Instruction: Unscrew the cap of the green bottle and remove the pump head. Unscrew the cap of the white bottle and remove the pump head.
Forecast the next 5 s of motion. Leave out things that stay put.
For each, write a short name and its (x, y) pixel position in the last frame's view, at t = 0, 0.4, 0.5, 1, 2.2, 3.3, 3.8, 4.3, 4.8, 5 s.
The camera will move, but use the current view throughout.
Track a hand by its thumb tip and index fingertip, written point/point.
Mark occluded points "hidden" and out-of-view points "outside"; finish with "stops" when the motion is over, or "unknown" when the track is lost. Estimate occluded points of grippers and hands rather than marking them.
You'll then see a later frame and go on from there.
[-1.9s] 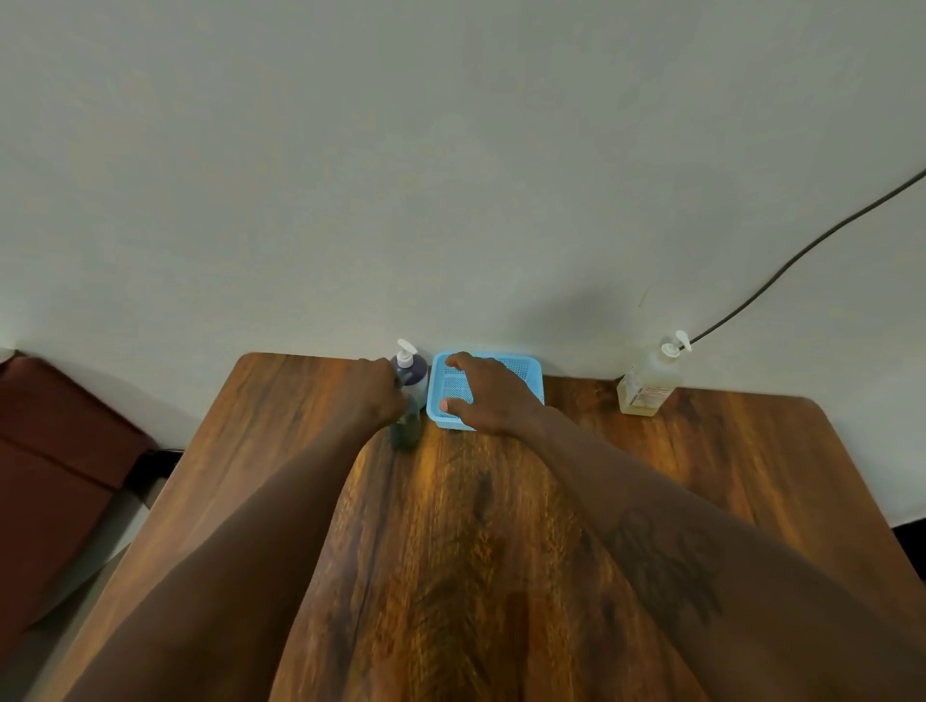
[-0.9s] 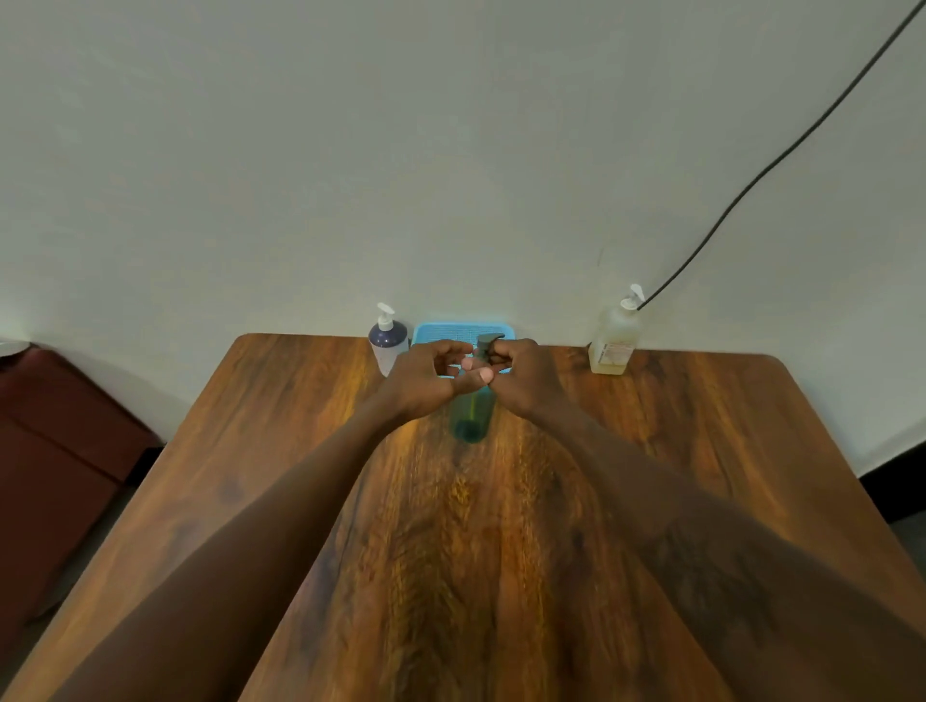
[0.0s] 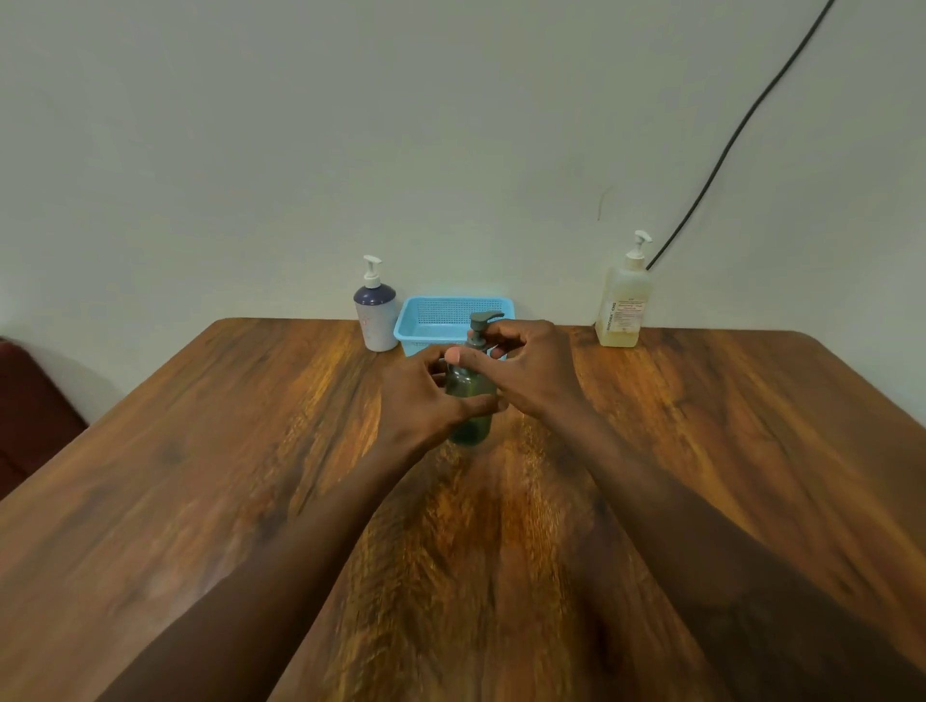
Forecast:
green translucent bottle: (469, 404) (462, 467) (444, 475) (409, 503) (397, 533) (354, 518) (350, 508) stops
dark green pump head with yellow tube: (477, 336) (474, 376) (457, 392) (420, 425) (425, 425) (442, 508) (451, 526) stops
white rectangular bottle: (624, 305) (624, 305) (624, 305) (624, 305) (624, 305) (624, 305) (624, 305) (624, 305) (623, 308) (618, 326)
left hand: (504, 397)/(467, 348) (489, 458)/(478, 404) (476, 468)/(461, 409) (440, 513)/(419, 441) (410, 540)/(414, 473) (373, 554)/(337, 433) (498, 389)/(465, 309) (604, 316)/(585, 268) (602, 320)/(582, 273) (606, 337)/(573, 281)
right hand: (455, 352)/(476, 335) (462, 407)/(456, 380) (444, 426)/(443, 379) (402, 469)/(403, 403) (396, 455)/(397, 398) (426, 513)/(453, 508) (511, 387)/(533, 377) (620, 284)/(661, 281) (604, 290)/(642, 281) (600, 303)/(636, 294)

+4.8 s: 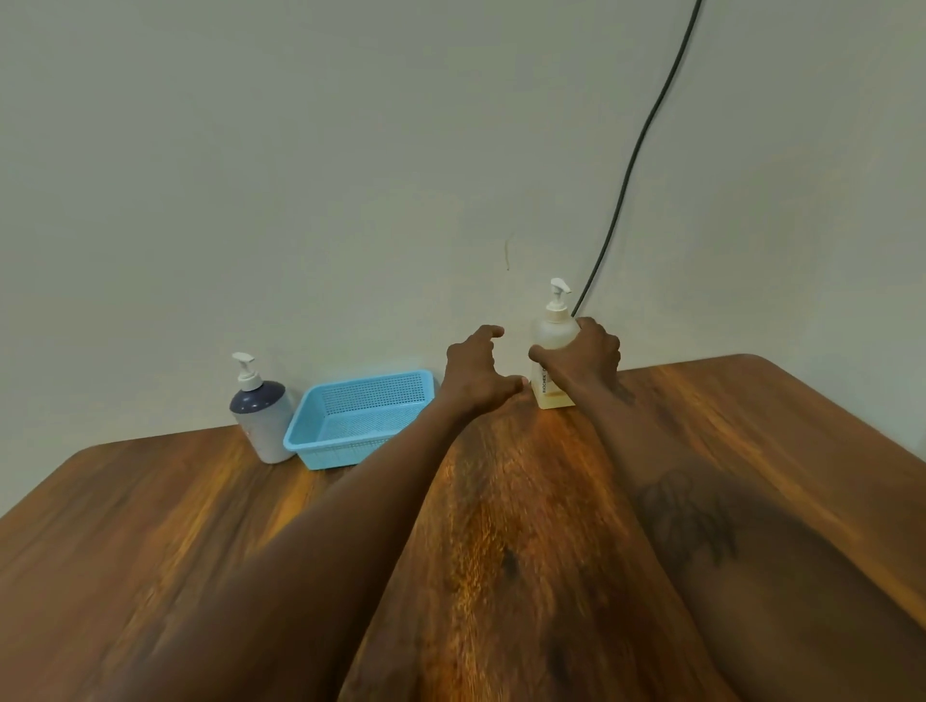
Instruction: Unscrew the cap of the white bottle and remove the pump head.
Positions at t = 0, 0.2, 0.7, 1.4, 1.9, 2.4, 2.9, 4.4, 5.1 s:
white rectangular bottle: (556, 362) (551, 388) (478, 601) outside outside outside outside (468, 700) outside
white pump head with tube: (557, 302) (547, 321) (466, 453) (450, 607) (450, 585) (458, 564) (462, 561) (641, 368) (567, 627)
left hand: (529, 386)/(499, 333) (534, 411)/(488, 345) (512, 580)/(457, 483) outside/(432, 650) outside/(439, 633) outside/(441, 650) outside/(448, 607) outside/(425, 578) outside/(390, 595)
right hand: (528, 348)/(569, 330) (521, 368)/(562, 349) (436, 543)/(495, 461) (354, 674)/(445, 663) (399, 698)/(403, 593) (416, 698)/(427, 520) (442, 694)/(434, 516) (662, 429)/(736, 334) outside/(578, 681)

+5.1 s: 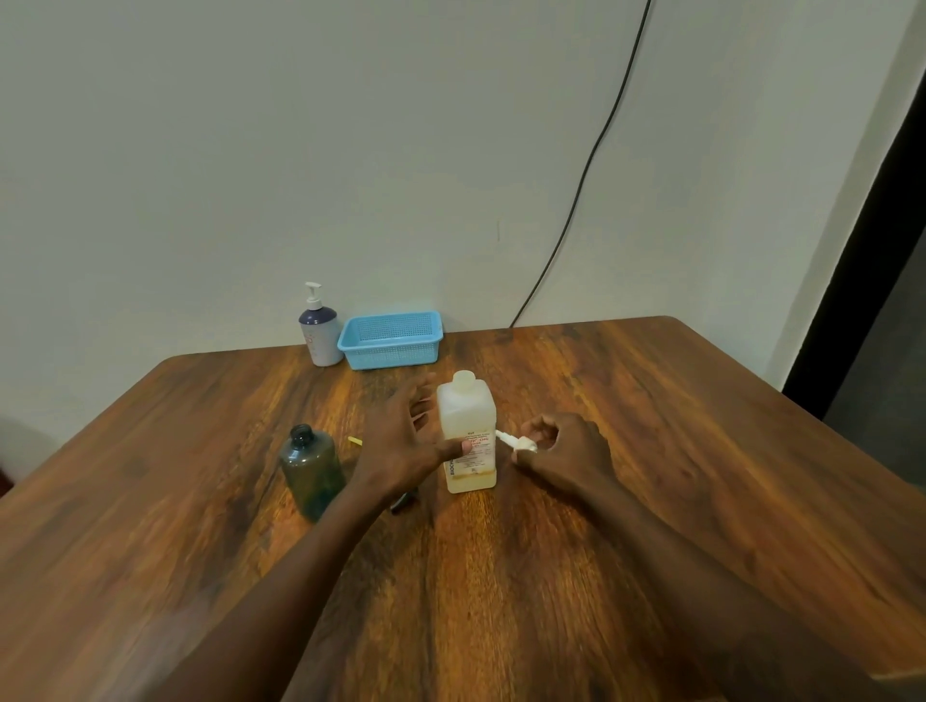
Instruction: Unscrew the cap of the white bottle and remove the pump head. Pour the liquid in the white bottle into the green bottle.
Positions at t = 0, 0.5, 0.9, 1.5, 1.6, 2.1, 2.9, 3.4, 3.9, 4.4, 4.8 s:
green translucent bottle: (313, 472) (313, 472) (313, 472) (319, 448) (329, 439) (372, 424) (375, 425) stops
white rectangular bottle: (467, 433) (468, 434) (467, 434) (442, 422) (436, 405) (443, 378) (448, 373) (451, 372) stops
left hand: (469, 441)/(432, 375) (408, 428)/(378, 363) (345, 463)/(303, 402) (359, 444)/(318, 396) (370, 439)/(329, 386) (413, 428)/(375, 370) (419, 429)/(375, 370) (420, 431)/(379, 375) stops
right hand: (513, 454)/(524, 439) (478, 448)/(487, 374) (454, 445)/(466, 388) (409, 433)/(438, 364) (407, 424)/(428, 354) (416, 391)/(431, 338) (428, 388)/(434, 331) (434, 388)/(435, 332) (442, 388)/(441, 329) stops

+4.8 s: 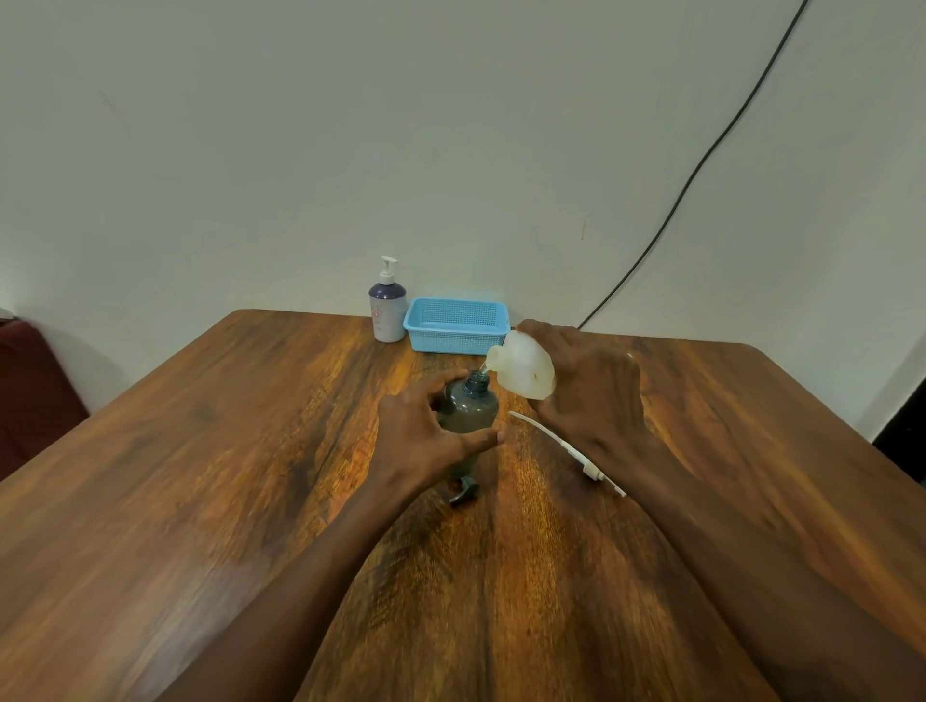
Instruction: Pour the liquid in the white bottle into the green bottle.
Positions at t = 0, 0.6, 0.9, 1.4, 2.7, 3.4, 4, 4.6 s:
right hand: (524, 386)/(531, 327) (529, 389)/(535, 323) (530, 387)/(533, 322) (532, 382)/(533, 322) (537, 387)/(535, 324) (537, 386)/(535, 323) (540, 387)/(535, 323) (544, 390)/(536, 322)

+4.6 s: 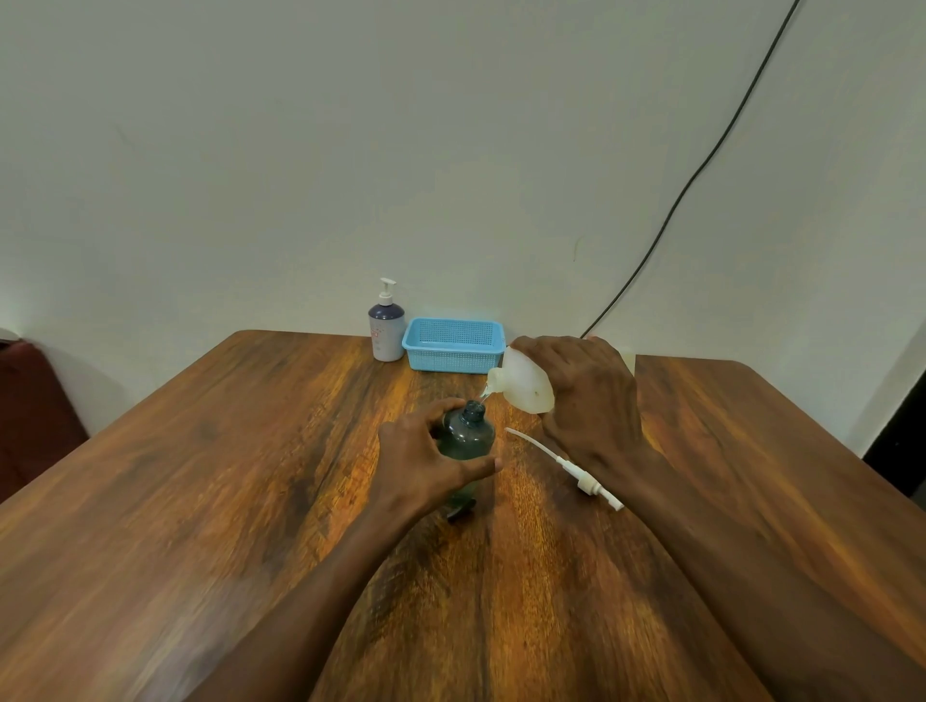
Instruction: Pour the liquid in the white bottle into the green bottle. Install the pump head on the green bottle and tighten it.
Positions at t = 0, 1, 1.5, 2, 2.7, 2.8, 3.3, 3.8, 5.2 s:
green translucent bottle: (463, 449) (459, 453) (460, 453) (463, 455) (458, 457) (452, 456) (454, 454) (387, 466) (415, 458)
dark green pump head with yellow tube: (460, 511) (460, 511) (460, 511) (460, 511) (460, 511) (460, 511) (460, 511) (460, 511) (422, 378)
white rectangular bottle: (543, 381) (539, 384) (539, 385) (541, 387) (549, 422) (551, 432) (556, 437) (539, 434) (539, 434)
left hand: (503, 458)/(467, 395) (498, 465)/(463, 401) (499, 466)/(462, 402) (500, 467)/(465, 403) (494, 464)/(455, 403) (487, 465)/(447, 403) (490, 460)/(450, 399) (423, 466)/(384, 414) (448, 458)/(410, 400)
right hand: (538, 405)/(528, 341) (530, 410)/(523, 343) (533, 413)/(523, 346) (536, 412)/(523, 347) (511, 427)/(548, 368) (513, 434)/(554, 378) (515, 431)/(558, 377) (460, 476)/(436, 468) (417, 386)/(418, 370)

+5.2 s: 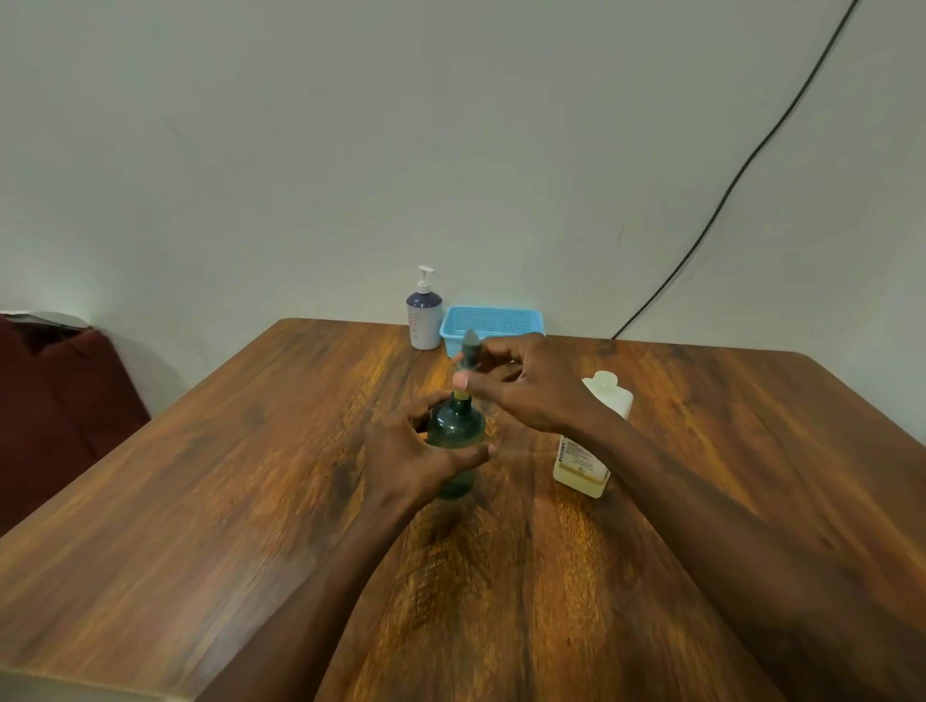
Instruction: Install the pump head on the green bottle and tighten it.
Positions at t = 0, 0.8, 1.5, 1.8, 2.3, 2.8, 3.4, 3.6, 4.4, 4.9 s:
green translucent bottle: (456, 447) (474, 429) (483, 423) (483, 420) (478, 414) (474, 407) (463, 417) (457, 427) (457, 433) (454, 390)
dark green pump head with yellow tube: (467, 368) (483, 357) (495, 356) (497, 349) (487, 345) (481, 345) (467, 365) (459, 379) (456, 384) (458, 339)
left hand: (490, 449)/(451, 389) (513, 423)/(482, 366) (526, 423)/(494, 363) (521, 416)/(489, 362) (518, 410)/(487, 356) (507, 405)/(488, 352) (491, 405)/(476, 366) (490, 428)/(469, 384) (487, 440)/(446, 374) (475, 392)/(464, 353)
right hand: (459, 375)/(459, 359) (474, 368)/(482, 333) (478, 381)/(490, 313) (465, 356)/(488, 318) (469, 368)/(484, 323) (464, 367)/(484, 321) (455, 384)/(489, 308) (449, 395)/(488, 328) (460, 397)/(483, 352) (447, 345)/(458, 339)

